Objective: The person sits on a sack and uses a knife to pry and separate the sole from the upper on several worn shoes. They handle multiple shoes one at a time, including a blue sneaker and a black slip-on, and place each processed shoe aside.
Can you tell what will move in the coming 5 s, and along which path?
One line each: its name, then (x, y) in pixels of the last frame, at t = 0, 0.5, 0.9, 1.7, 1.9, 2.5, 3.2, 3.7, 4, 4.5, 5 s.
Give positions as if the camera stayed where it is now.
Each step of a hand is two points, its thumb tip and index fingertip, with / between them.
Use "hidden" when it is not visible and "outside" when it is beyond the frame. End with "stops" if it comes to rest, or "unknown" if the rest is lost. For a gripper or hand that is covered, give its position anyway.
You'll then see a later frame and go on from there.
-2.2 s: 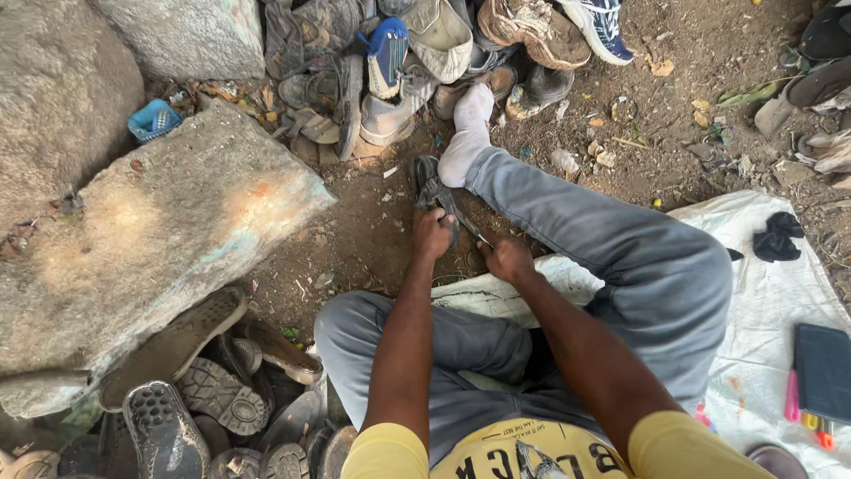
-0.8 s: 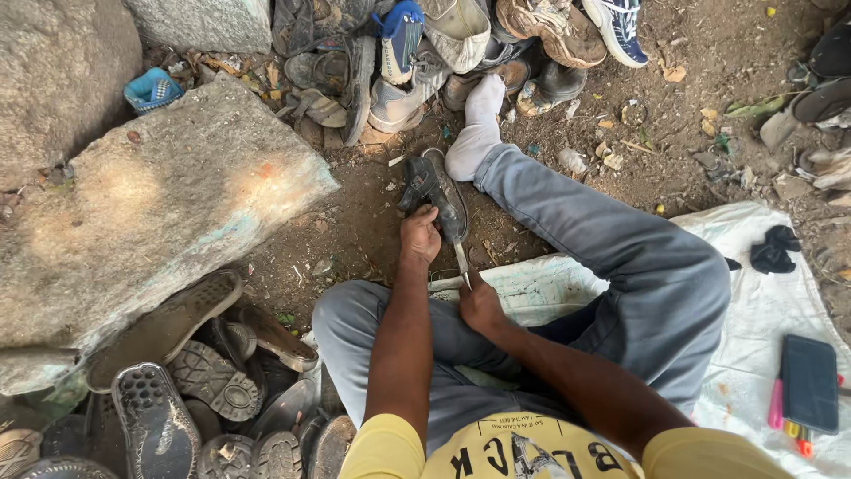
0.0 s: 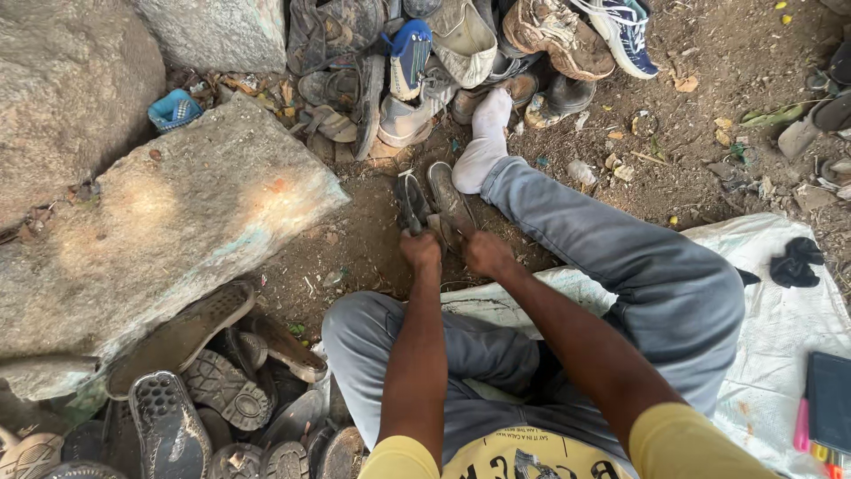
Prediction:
knife: (459, 229) (464, 256) (465, 254) (470, 250) (468, 256) (457, 250) (480, 239) (481, 230) (473, 226) stops
dark sandal upper: (414, 204) (408, 210) (388, 227) (398, 201) (401, 200) (611, 86) hidden hidden hidden hidden hidden
worn gray-brown sandal sole: (451, 200) (451, 200) (451, 200) (451, 200) (451, 200) (451, 200) (442, 205) (347, 266) hidden hidden hidden
small blue sneaker (upper): (408, 59) (408, 59) (408, 59) (408, 59) (408, 59) (408, 59) (408, 59) (408, 59) (408, 59) (416, 34) (407, 188)
left hand: (431, 226)/(422, 221) (422, 234)/(411, 225) (399, 234)/(398, 226) (435, 223)/(423, 228) (430, 224)/(426, 234) (655, 153)/(637, 119) (420, 242)/(418, 239) (336, 319)/(328, 313) (295, 379)/(264, 372) (428, 57)/(399, 34) (425, 210)/(399, 200)
right hand: (465, 241)/(460, 220) (472, 274)/(466, 244) (467, 280)/(463, 254) (482, 272)/(478, 256) (478, 273)/(475, 257) (464, 272)/(470, 270) (486, 256)/(491, 245) (486, 247)/(491, 232) (476, 245)/(484, 242) (481, 250)/(484, 227) (481, 251)/(485, 229)

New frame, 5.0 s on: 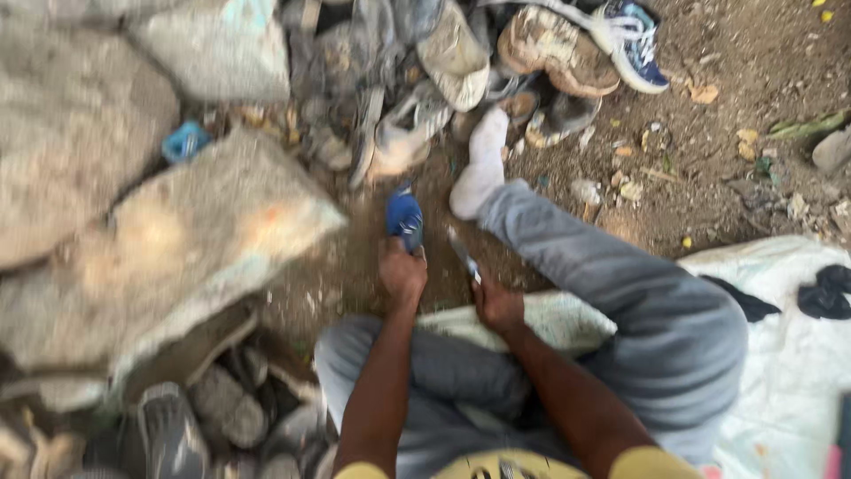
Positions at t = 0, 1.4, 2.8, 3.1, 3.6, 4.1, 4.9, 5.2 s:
knife: (468, 261) (460, 304) (462, 319) (457, 319) (472, 309) (466, 298) (481, 301) (482, 311)
small blue sneaker (upper): (404, 221) (440, 238) (443, 236) (446, 236) (445, 234) (444, 237) (453, 240) (455, 238)
left hand: (421, 243)/(396, 233) (448, 254)/(434, 249) (457, 243)/(447, 245) (457, 240)/(444, 244) (471, 276)/(448, 228) (454, 270)/(433, 230) (470, 267)/(448, 231) (474, 282)/(479, 242)
right hand: (476, 284)/(481, 262) (464, 317)/(465, 310) (456, 333)/(461, 313) (455, 331)/(462, 310) (467, 332)/(474, 312) (464, 314)/(469, 299) (477, 315)/(487, 296) (481, 323)/(489, 305)

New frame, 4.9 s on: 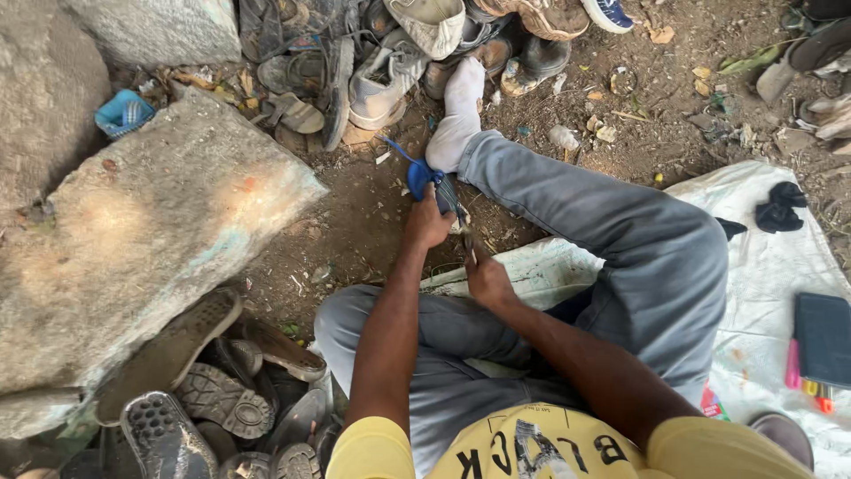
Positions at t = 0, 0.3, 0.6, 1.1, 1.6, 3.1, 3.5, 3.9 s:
knife: (469, 247) (472, 257) (480, 250) (483, 226) (481, 228) (463, 209) (463, 210) (462, 230)
small blue sneaker (upper): (433, 190) (437, 186) (430, 186) (421, 205) (422, 201) (422, 206) stops
left hand: (455, 214)/(428, 180) (463, 226)/(463, 186) (460, 216)/(464, 203) (473, 204)/(456, 192) (473, 199)/(457, 190) (435, 182)/(420, 191) (428, 181)/(415, 194) (429, 180)/(412, 189)
right hand: (467, 261)/(475, 242) (473, 268)/(477, 251) (481, 262)/(486, 244) (487, 238)/(497, 238) (484, 244)/(486, 227) (467, 227)/(470, 212) (466, 224)/(467, 216) (462, 239)/(465, 227)

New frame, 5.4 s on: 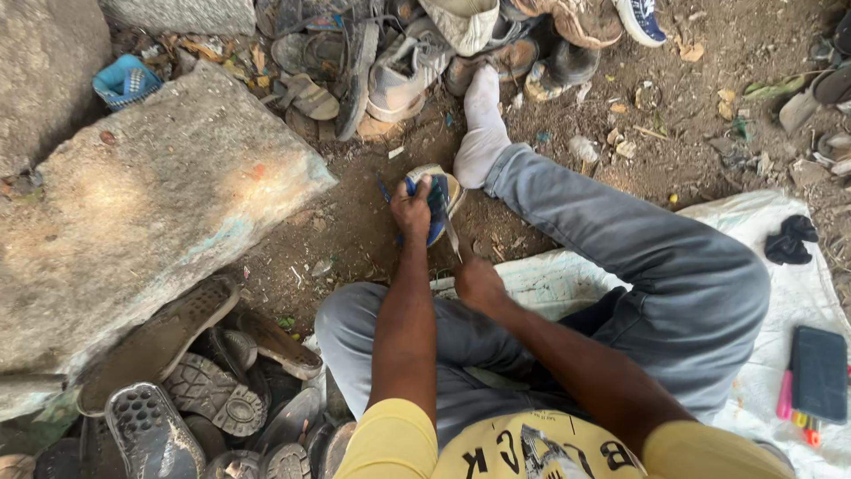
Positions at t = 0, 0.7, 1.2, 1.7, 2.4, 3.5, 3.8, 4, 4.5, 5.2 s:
knife: (453, 241) (461, 240) (444, 292) (475, 313) (458, 243) (465, 270) (473, 272) (474, 283) (479, 261) (727, 132)
small blue sneaker (upper): (429, 204) (425, 205) (424, 204) (445, 209) (422, 209) (434, 212) (442, 212) (437, 216) (417, 224) (414, 211)
tan insole: hidden hidden hidden hidden hidden (461, 231) (475, 230) (470, 220) (456, 230) (721, 58)
left hand: (431, 179)/(420, 193) (421, 180)/(413, 192) (412, 178)/(410, 183) (472, 228)/(418, 191) (441, 230)/(406, 216) (430, 215)/(425, 222) (429, 216)/(434, 219) (424, 216)/(432, 213) (400, 230)/(413, 229) (431, 211)/(392, 213)
right hand: (455, 266)/(464, 248) (464, 260)/(464, 241) (444, 296)/(447, 282) (487, 331)/(484, 311) (463, 255)/(458, 237) (462, 297)/(471, 272) (469, 285)/(478, 268) (472, 294)/(477, 286) (473, 271)/(484, 252) (654, 136)/(667, 135)

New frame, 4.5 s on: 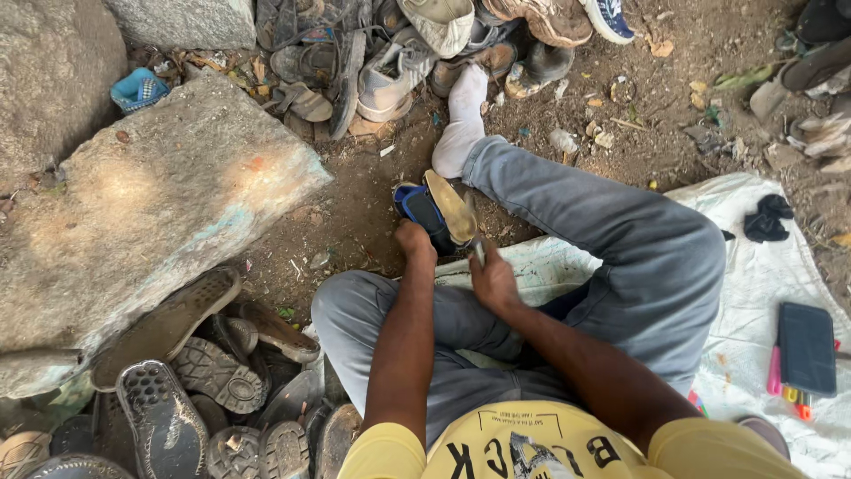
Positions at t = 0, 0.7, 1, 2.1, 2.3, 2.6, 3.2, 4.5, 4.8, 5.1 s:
knife: (477, 242) (709, 110) (553, 170) hidden hidden hidden hidden (457, 228) (470, 245) (475, 233)
small blue sneaker (upper): (422, 214) (414, 194) (421, 186) (409, 195) (410, 203) (406, 214) (428, 248) (450, 262) stops
tan insole: (451, 206) (691, 41) outside stops
left hand: (405, 220)/(418, 219) (431, 195)/(395, 199) (438, 197)/(406, 195) (413, 202)/(402, 219) (411, 205)/(401, 220) (413, 217)/(402, 230) (410, 221)/(393, 193) (444, 262)/(438, 257) (446, 271)/(441, 265) (445, 276)/(441, 272)
right hand: (472, 251)/(482, 234) (639, 117)/(653, 116) (552, 167)/(541, 166) (452, 212)/(452, 208) (455, 226)/(460, 224) (455, 236)/(453, 226) (484, 252)/(484, 247) (479, 247)/(457, 226) (500, 253)/(478, 234) (501, 251)/(476, 232)

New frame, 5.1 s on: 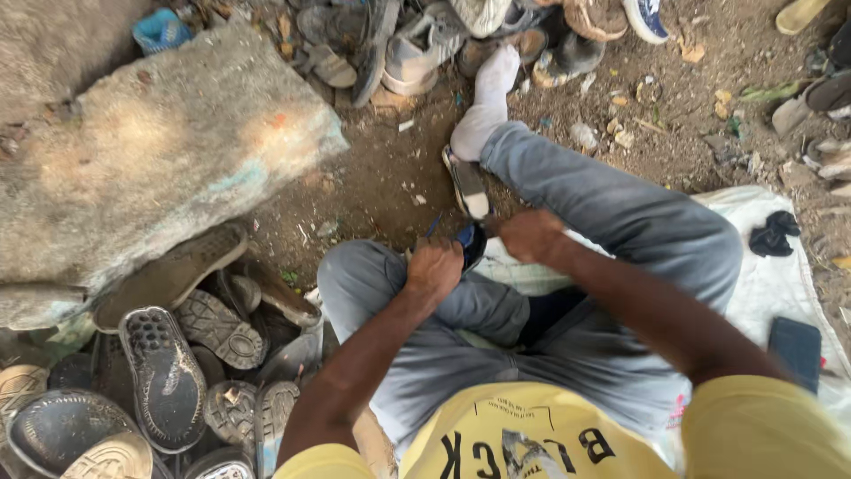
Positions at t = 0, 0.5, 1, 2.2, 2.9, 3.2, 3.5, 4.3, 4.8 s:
knife: (487, 223) (498, 202) (475, 191) (448, 253) (458, 235) (447, 232) (456, 213) (595, 138) (596, 137)
small blue sneaker (upper): (463, 243) (468, 252) (468, 252) (468, 252) (484, 276) (497, 277) (500, 260) (459, 161) hidden
black-edged beige sneaker sole: (467, 184) (478, 195) (467, 193) (466, 191) (466, 191) (466, 191) (466, 191) (434, 193) hidden
left hand: (453, 264)/(449, 259) (468, 243)/(460, 230) (446, 189)/(446, 191) (402, 187)/(404, 187) (455, 252)/(452, 250) (451, 254)/(448, 247) (436, 228)/(438, 222) (420, 216)/(422, 213) (432, 204)/(414, 189)
right hand: (512, 242)/(487, 222) (509, 222)/(506, 200) (482, 205)/(478, 189) (469, 253)/(469, 245) (467, 271)/(470, 234) (461, 263)/(455, 235) (466, 242)/(466, 218) (573, 176)/(585, 157) (580, 145)/(580, 148)

